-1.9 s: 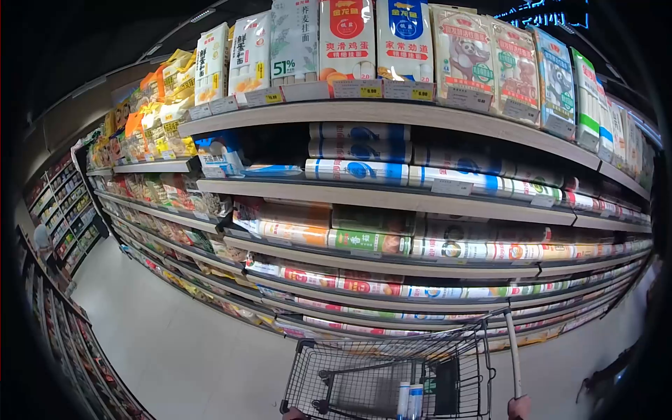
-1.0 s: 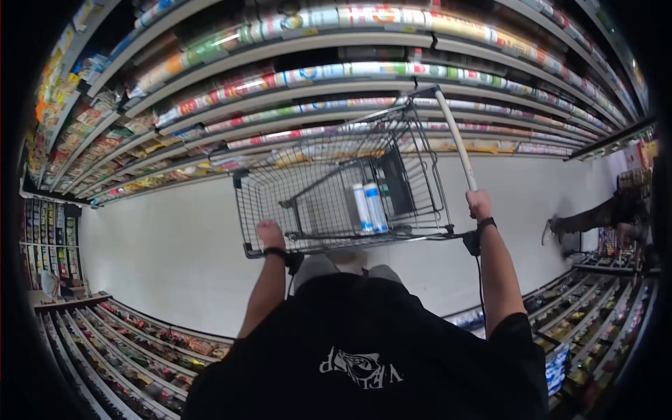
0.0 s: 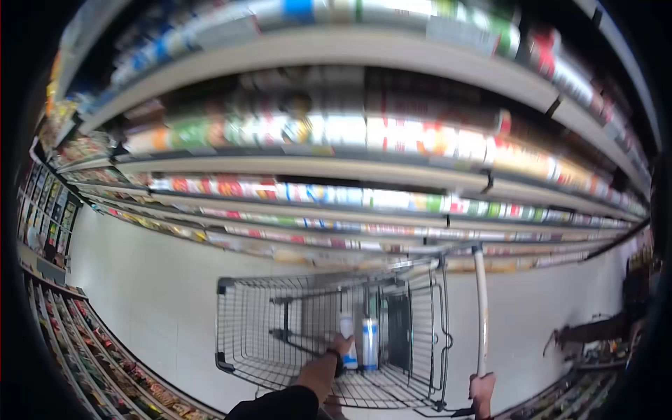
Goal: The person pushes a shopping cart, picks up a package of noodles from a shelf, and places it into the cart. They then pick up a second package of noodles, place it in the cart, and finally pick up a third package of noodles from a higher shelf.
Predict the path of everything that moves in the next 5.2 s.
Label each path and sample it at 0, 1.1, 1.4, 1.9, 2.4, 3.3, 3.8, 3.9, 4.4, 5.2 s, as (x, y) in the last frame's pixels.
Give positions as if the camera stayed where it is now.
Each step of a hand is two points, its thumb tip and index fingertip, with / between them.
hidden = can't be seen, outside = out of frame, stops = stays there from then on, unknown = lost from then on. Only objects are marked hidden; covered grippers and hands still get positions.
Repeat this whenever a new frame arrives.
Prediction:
wire shopping cart: (336, 331) (333, 306) (338, 301) (338, 301) (338, 301) (338, 301) (337, 313) (339, 314) (359, 314) (396, 313)
white and blue noodle roll: (348, 340) (177, 4) outside outside outside hidden hidden hidden hidden hidden
left hand: (354, 334)/(339, 331) outside outside outside outside/(184, 3) (156, 169)/(161, 160) (226, 314)/(216, 310) (224, 314)/(217, 313) (250, 346)/(245, 349) (285, 349)/(285, 352)
right hand: (478, 374)/(478, 378) (477, 368)/(475, 368) (478, 352)/(495, 329) outside outside (432, 219)/(459, 172) (464, 361)/(463, 369) (467, 361)/(464, 371) (501, 352)/(504, 356) (535, 346)/(537, 349)

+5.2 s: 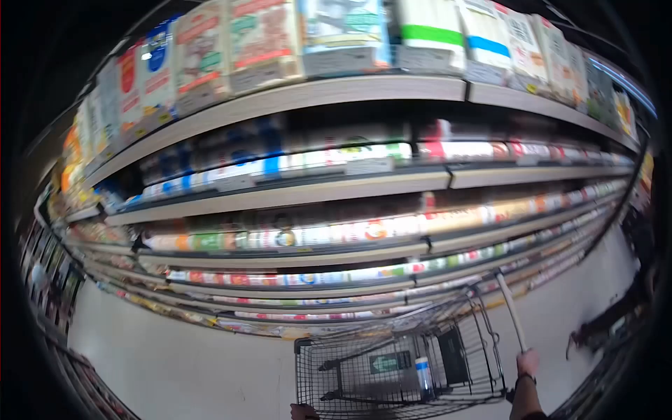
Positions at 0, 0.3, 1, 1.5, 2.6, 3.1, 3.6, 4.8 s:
wire shopping cart: (394, 362) (408, 365) (425, 360) (422, 368) (454, 358) (455, 359) stops
white and blue noodle roll with yellow label: (424, 378) (424, 378) (424, 378) (424, 378) (424, 378) (424, 378) (447, 378) (470, 352)
left hand: (300, 401)/(300, 404) (324, 379)/(322, 383) (348, 381)/(344, 384) (349, 402)/(345, 404) (381, 404)/(376, 408) (392, 391)/(374, 394) (475, 370)/(463, 372) (489, 338)/(485, 342)
right hand: (522, 354)/(525, 356) (532, 352)/(535, 355) (550, 338)/(552, 341) (538, 342)/(541, 346) (566, 322)/(568, 325) (564, 332)/(565, 338) stops

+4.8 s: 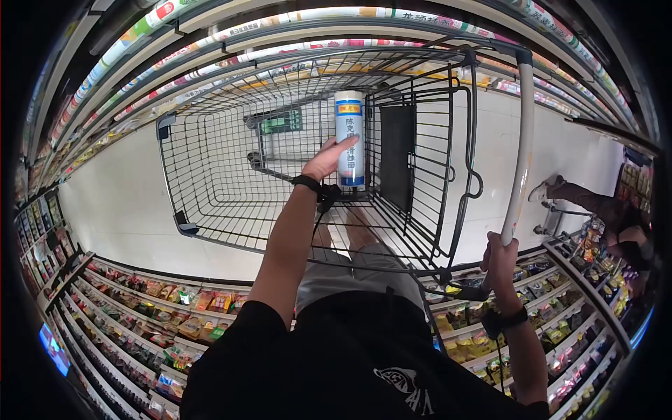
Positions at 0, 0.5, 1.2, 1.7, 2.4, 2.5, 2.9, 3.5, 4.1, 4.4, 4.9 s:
wire shopping cart: (315, 157) (324, 158) (324, 155) (299, 169) (274, 179) (278, 180) (291, 194) (347, 192) (435, 166) (438, 164) (446, 160)
white and blue noodle roll with yellow label: (350, 140) (350, 164) (359, 172) stops
left hand: (355, 137)/(358, 139) (357, 166)/(343, 157) (321, 183)/(319, 182) (203, 213)/(196, 214) (190, 231)/(190, 234) (192, 231)/(192, 235) (205, 233)/(206, 235) (239, 235)/(239, 239) (284, 224)/(283, 228) (288, 210)/(286, 216) (300, 196)/(299, 202)
right hand: (491, 232)/(494, 248) (492, 232)/(492, 249) (493, 227)/(494, 242) (505, 213)/(504, 223) (507, 227)/(510, 228) (505, 227)/(510, 230) (517, 234)/(524, 235) (545, 234)/(548, 234) (570, 231)/(569, 236) (571, 231)/(570, 236) (578, 223)/(576, 229)

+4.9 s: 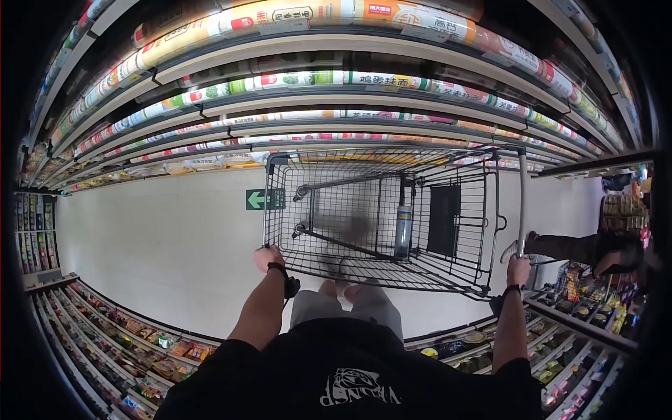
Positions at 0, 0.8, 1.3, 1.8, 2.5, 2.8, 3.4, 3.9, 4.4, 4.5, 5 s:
wire shopping cart: (376, 220) (407, 215) (428, 223) (422, 228) (447, 239) (465, 236) (492, 222) (507, 206) (524, 200) (525, 201) (539, 202)
left hand: (272, 248)/(271, 253) (301, 262)/(299, 268) (325, 269)/(322, 275) (329, 268)/(317, 270) (353, 263)/(346, 273) (372, 269)/(363, 278) (393, 262)/(387, 274) (422, 242)/(415, 254) (445, 230)/(439, 241) (448, 230)/(442, 242) (470, 233)/(465, 246)
right hand: (517, 256)/(519, 263) (533, 239)/(535, 246) (544, 234)/(545, 239) (544, 243)/(550, 240) (548, 244)/(549, 252) (555, 240)/(557, 247) (565, 235)/(565, 241) (569, 231)/(569, 236) (577, 226)/(576, 231) (578, 226)/(577, 231) (583, 225)/(582, 230)

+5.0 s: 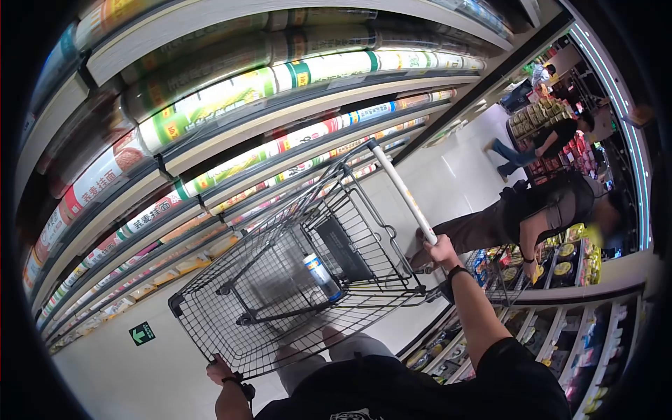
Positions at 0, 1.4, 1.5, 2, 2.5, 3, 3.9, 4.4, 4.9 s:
wire shopping cart: (296, 275) (337, 237) (342, 235) (370, 223) (376, 218) (370, 220) (344, 237) (325, 261) (326, 283)
left hand: (214, 353)/(220, 364) (239, 313)/(242, 325) (245, 311)/(249, 324) (277, 301)/(279, 316) (281, 296)/(280, 312) (280, 298)/(282, 313) (250, 316)/(251, 328) (233, 327)/(237, 340) (228, 338)/(228, 350)
right hand: (427, 244)/(430, 250) (455, 217)/(457, 222) (457, 214)/(460, 220) (470, 201)/(474, 207) (473, 196)/(476, 201) (472, 199)/(475, 200) (459, 211)/(461, 214) (451, 231)/(455, 231) (446, 243)/(452, 243)

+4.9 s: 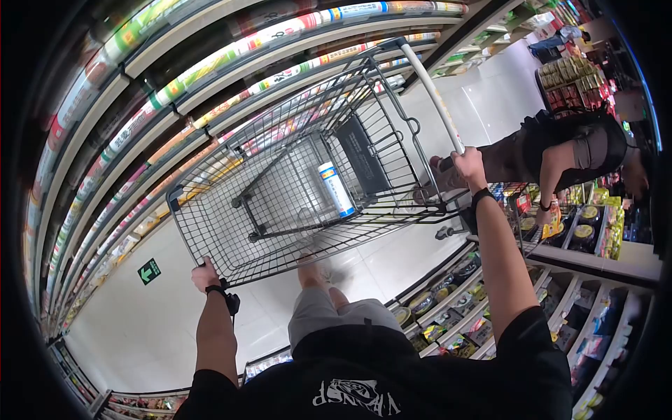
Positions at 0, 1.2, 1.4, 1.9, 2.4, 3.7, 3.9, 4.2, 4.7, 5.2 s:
wire shopping cart: (304, 189) (234, 246) (214, 254) (176, 264) (155, 273) (126, 304) (123, 308) (120, 320) (121, 337) (118, 345)
left hand: (207, 256)/(209, 270) (184, 304)/(188, 313) (171, 306)/(176, 314) (149, 311)/(154, 318) (139, 316)/(144, 323) (124, 336)/(129, 341) (121, 338)/(126, 343) (120, 345)/(125, 349) (117, 352)/(121, 356) (117, 360)/(121, 363)
right hand: (453, 153)/(461, 156) (400, 188)/(409, 193) (375, 202)/(387, 206) (310, 208)/(323, 221) (258, 238)/(267, 248) (178, 298)/(183, 307) (170, 302)/(176, 309) (157, 314)/(162, 320) (163, 349)/(168, 355) (156, 358)/(158, 364)

